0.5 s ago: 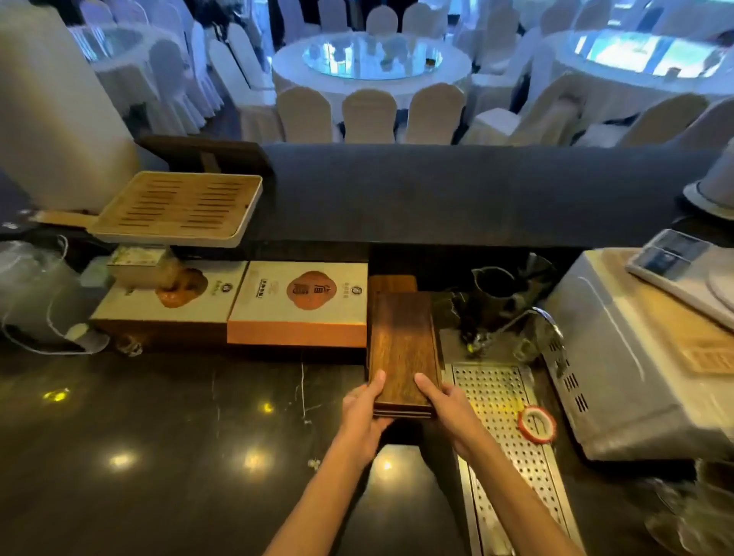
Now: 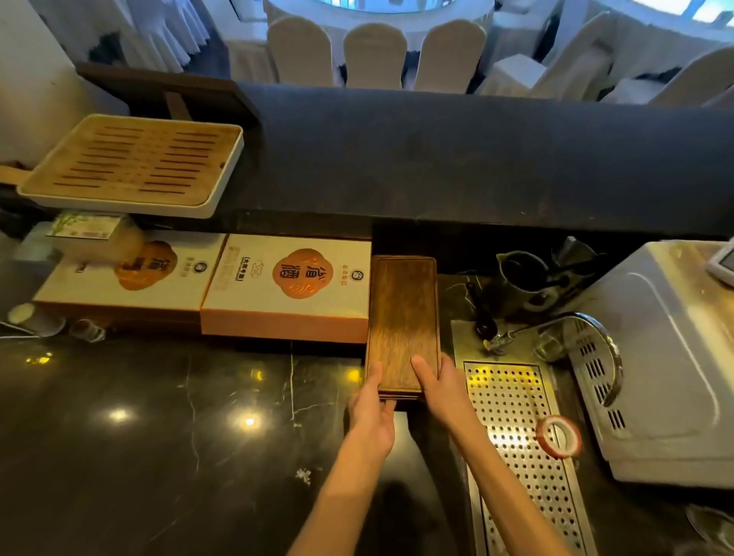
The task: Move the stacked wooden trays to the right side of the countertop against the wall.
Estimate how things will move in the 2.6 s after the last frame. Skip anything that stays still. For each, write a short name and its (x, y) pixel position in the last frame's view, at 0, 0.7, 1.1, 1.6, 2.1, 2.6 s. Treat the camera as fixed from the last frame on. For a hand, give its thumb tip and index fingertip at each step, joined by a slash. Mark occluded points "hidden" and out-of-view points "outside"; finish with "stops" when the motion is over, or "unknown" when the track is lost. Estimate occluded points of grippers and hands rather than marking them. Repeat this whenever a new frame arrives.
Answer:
stack of dark wooden trays: (404, 326) (401, 307) stops
left hand: (384, 365)/(385, 370) (351, 349)/(392, 349) (363, 340)/(395, 349) (366, 351)/(396, 351) (372, 340)/(385, 373) (379, 332)/(378, 333)
right hand: (413, 357)/(426, 347) (414, 317)/(421, 311) (409, 323)/(420, 315) (407, 315)/(407, 323) (409, 315)/(411, 318) (409, 321)/(417, 325)

